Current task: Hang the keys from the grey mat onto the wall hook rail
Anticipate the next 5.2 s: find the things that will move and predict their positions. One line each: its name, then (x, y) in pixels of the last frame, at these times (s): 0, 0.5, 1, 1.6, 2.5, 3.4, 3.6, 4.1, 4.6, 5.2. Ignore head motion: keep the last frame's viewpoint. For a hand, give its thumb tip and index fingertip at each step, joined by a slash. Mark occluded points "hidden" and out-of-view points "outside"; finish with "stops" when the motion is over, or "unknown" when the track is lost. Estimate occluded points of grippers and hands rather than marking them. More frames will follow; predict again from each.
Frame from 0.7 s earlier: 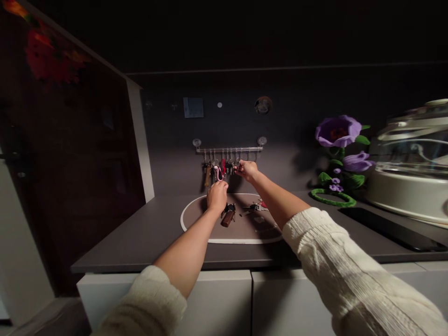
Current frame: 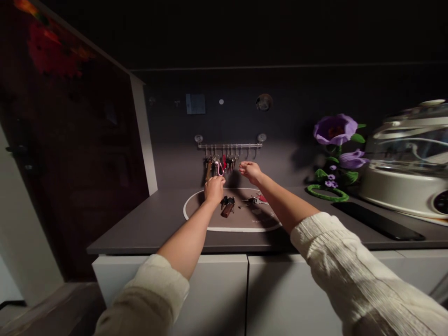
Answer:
key bunch with brown leather fob: (227, 207) (227, 207) (227, 207) (226, 206) (230, 200) (236, 197) (237, 195) (238, 192) (242, 182) (245, 166)
left hand: (224, 181)/(226, 181) (228, 187)/(225, 191) (227, 198)/(225, 200) (224, 185)/(224, 188) (222, 173)/(223, 174) (226, 177)/(225, 177) (231, 180)/(230, 180) (238, 185)/(238, 183) (231, 178)/(232, 181) (231, 180)/(233, 183)
right hand: (240, 165)/(241, 164) (236, 182)/(237, 181) (237, 193)/(234, 192) (235, 192)/(233, 192) (230, 187)/(230, 184) (240, 174)/(239, 175) (241, 173)/(240, 175) (243, 173)/(242, 175) (244, 163)/(244, 166) (247, 151)/(248, 154)

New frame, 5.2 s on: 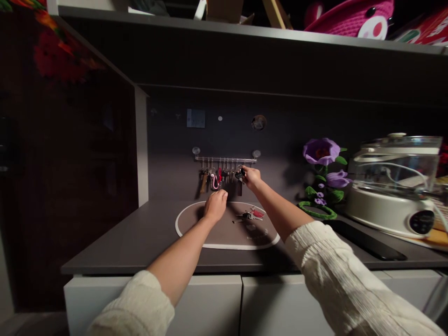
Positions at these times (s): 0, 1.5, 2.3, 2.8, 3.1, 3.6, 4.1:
left hand: (226, 194)/(227, 196) (226, 194)/(226, 198) (231, 201)/(231, 202) (235, 213)/(236, 214) (235, 215)/(236, 216) (236, 213)/(236, 214) (235, 206)/(237, 207)

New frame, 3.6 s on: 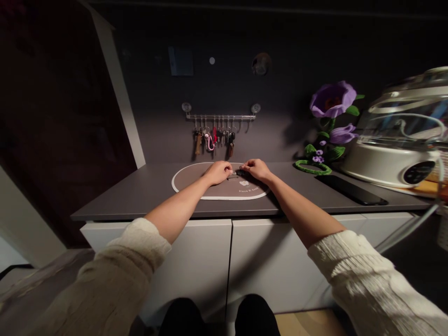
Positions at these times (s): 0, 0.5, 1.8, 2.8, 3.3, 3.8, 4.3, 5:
key bunch with black fob: (239, 173) (235, 168) (236, 167) (235, 166) (241, 156) (244, 132) (242, 131) (241, 137)
left hand: (231, 171)/(232, 173) (231, 165)/(234, 165) (230, 157)/(234, 160) (231, 156)/(233, 160) (229, 158)/(231, 162) stops
right hand: (241, 168)/(244, 169) (240, 159)/(241, 161) (240, 157)/(240, 158) (237, 160)/(237, 160) (243, 148)/(244, 151) (245, 127)/(245, 130) (244, 126)/(244, 127) (242, 133)/(242, 133)

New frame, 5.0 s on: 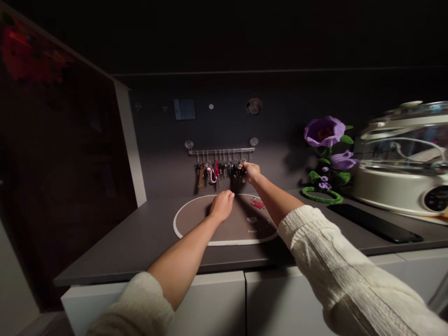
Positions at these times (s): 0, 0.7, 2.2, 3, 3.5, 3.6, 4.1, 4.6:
key with red tag: (257, 203) (257, 203) (252, 203) (244, 205) (241, 202) (241, 202) (247, 190) (257, 166)
left hand: (233, 194)/(234, 199) (235, 196)/(236, 201) (236, 202)/(236, 204) (236, 197)/(237, 199) (235, 194)/(237, 197) stops
right hand: (242, 164)/(243, 165) (245, 171)/(247, 170) (248, 201)/(249, 202) (240, 195)/(240, 197) (239, 196)/(241, 195) (239, 195)/(241, 195) (246, 185)/(248, 186) (255, 160)/(255, 160)

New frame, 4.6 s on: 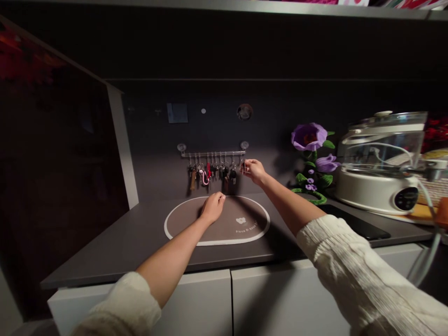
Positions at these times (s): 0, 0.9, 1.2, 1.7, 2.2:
left hand: (223, 196)/(225, 201) (223, 196)/(225, 201) (223, 196)/(225, 202) (223, 198)/(225, 199) (213, 207)/(197, 177)
right hand: (245, 163)/(245, 163) (242, 161)/(245, 161) (242, 163)/(245, 164) (243, 172)/(246, 174) (230, 191)/(239, 172)

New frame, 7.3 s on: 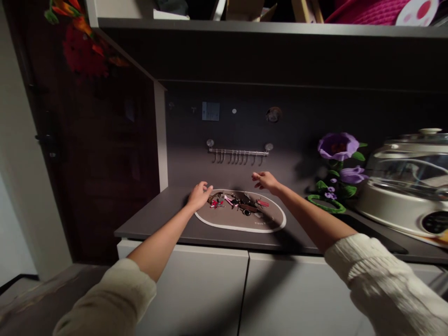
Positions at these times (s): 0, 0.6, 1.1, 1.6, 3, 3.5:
left hand: (212, 187)/(209, 185) (215, 177)/(212, 199) (207, 183)/(210, 204) (220, 185)/(218, 188) (206, 194)/(208, 197) (207, 187)/(208, 189)
right hand: (250, 174)/(252, 179) (268, 179)/(270, 201) (276, 188)/(273, 208) (237, 185)/(237, 190) (216, 194)/(213, 193) (215, 193)/(213, 192)

